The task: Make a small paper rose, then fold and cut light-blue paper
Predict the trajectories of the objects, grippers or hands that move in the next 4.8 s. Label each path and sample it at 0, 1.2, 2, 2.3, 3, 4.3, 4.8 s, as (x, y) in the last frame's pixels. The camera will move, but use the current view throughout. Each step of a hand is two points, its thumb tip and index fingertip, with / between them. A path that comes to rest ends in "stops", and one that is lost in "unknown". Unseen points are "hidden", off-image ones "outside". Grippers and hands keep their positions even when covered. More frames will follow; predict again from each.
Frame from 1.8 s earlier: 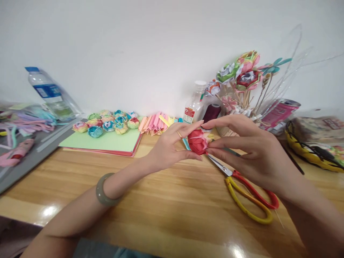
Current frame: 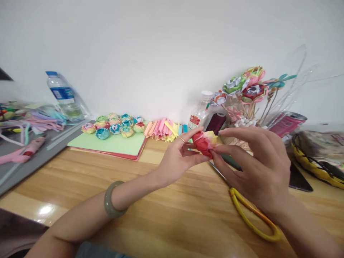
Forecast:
red, pink and yellow paper rose: (205, 143) (208, 149) (205, 143) (207, 146) (197, 139) (200, 138) (188, 129)
left hand: (212, 159)/(205, 129) (212, 169)/(214, 132) (207, 153)/(204, 126) (210, 163)/(208, 127) (203, 151)/(195, 122) (206, 151)/(196, 118) (176, 126)/(193, 129)
right hand: (216, 152)/(215, 151) (214, 156)/(216, 160) (227, 148)/(227, 148) (218, 155)/(214, 157) (215, 153)/(211, 150) (212, 158)/(201, 150) (223, 140)/(218, 131)

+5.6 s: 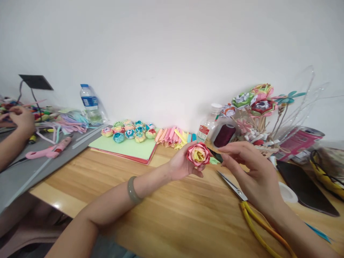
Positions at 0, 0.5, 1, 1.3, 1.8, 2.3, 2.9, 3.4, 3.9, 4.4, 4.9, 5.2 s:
red, pink and yellow paper rose: (198, 155) (207, 169) (207, 155) (209, 151) (210, 151) (209, 153) (210, 156) (210, 156) (210, 155) (210, 158) stops
left hand: (197, 140)/(210, 156) (204, 143)/(214, 175) (200, 140)/(209, 157) (208, 151)/(210, 140) (212, 163)/(208, 140) (211, 161)/(210, 143) (213, 171)/(213, 146) (213, 162)/(209, 147) (216, 166)/(208, 147) (214, 170)/(211, 150) (214, 172)/(213, 153) (214, 167)/(210, 154)
right hand: (222, 156)/(218, 153) (214, 159)/(216, 165) (218, 159)/(217, 160) (221, 158)/(216, 155) (220, 160)/(220, 158) (222, 161)/(221, 163) (223, 163)/(218, 167) (220, 165)/(216, 166) (221, 162)/(219, 165) (222, 166)/(216, 171) (217, 167)/(220, 176) (220, 166)/(215, 171)

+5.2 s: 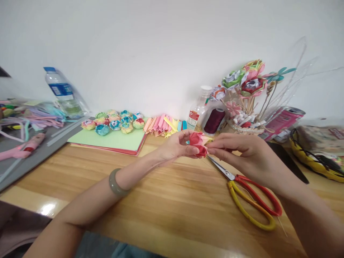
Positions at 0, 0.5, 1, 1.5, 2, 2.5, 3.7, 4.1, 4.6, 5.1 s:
red, pink and yellow paper rose: (199, 144) (200, 143) (199, 143) (201, 146) (200, 145) (202, 144) (200, 142) (202, 141) (200, 144) (199, 158)
left hand: (203, 151)/(199, 139) (205, 154)/(199, 136) (206, 154)/(199, 137) (206, 157)/(203, 137) (205, 156)/(201, 137) (201, 158)/(203, 136) (203, 154)/(197, 136) (204, 154)/(201, 134) (192, 131)/(205, 150) (201, 139)/(200, 168)
right hand: (209, 150)/(205, 155) (207, 148)/(207, 154) (210, 148)/(206, 153) (208, 152)/(211, 159) (207, 152)/(213, 161) (210, 151)/(210, 156) (210, 148)/(207, 154) (206, 147)/(208, 151) (219, 144)/(215, 144) (210, 154)/(205, 156)

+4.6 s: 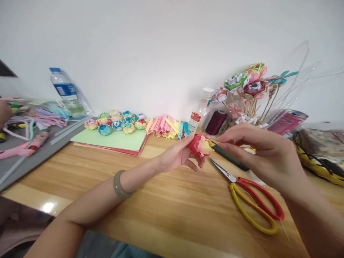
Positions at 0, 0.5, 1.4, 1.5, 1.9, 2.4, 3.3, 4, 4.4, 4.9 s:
red, pink and yellow paper rose: (202, 145) (201, 159) (201, 161) (201, 154) (200, 141) (202, 139) (202, 140) (203, 142) stops
left hand: (194, 132)/(207, 151) (202, 141)/(201, 170) (203, 141)/(212, 173) (199, 135)/(211, 162) (192, 136)/(204, 137) (199, 144)/(200, 128) (203, 146)/(201, 129) (203, 146)/(204, 130) (202, 143)/(203, 135) (203, 143)/(204, 135)
right hand: (221, 145)/(217, 145) (211, 156)/(206, 158) (218, 142)/(225, 141) (226, 135)/(229, 136) (212, 150)/(208, 152) (213, 146)/(214, 148) (212, 146)/(211, 147) (215, 150)/(212, 152) (212, 150)/(208, 153) (215, 148)/(209, 151)

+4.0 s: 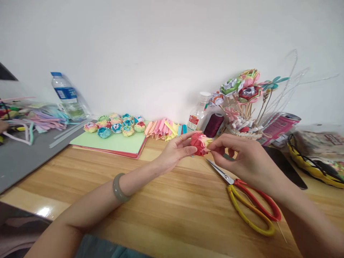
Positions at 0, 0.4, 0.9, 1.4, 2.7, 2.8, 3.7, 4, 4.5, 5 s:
left hand: (200, 148)/(201, 133) (199, 145)/(200, 137) (200, 145)/(201, 138) (199, 145)/(199, 139) (203, 151)/(198, 139) (203, 153)/(199, 138) (202, 147)/(196, 136) stops
right hand: (211, 152)/(209, 154) (209, 152)/(205, 155) (211, 150)/(206, 153) (210, 148)/(207, 150) (207, 152)/(209, 157) (207, 153)/(210, 158) (215, 148)/(215, 148) (214, 147)/(214, 147) (209, 148)/(211, 151) (210, 149)/(215, 155)

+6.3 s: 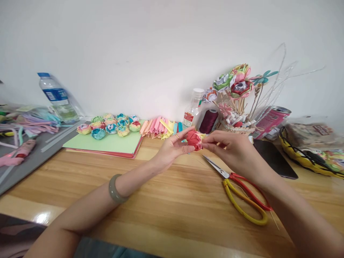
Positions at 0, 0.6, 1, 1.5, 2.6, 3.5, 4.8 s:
left hand: (196, 147)/(196, 128) (196, 151)/(194, 125) (194, 150)/(193, 125) (195, 151)/(194, 128) (194, 146)/(186, 134) (191, 142)/(194, 134) (194, 143)/(193, 127)
right hand: (203, 143)/(200, 147) (203, 145)/(203, 151) (199, 145)/(198, 148) (198, 147)/(201, 151) (201, 144)/(202, 146) (208, 143)/(202, 137) (202, 139)/(202, 141)

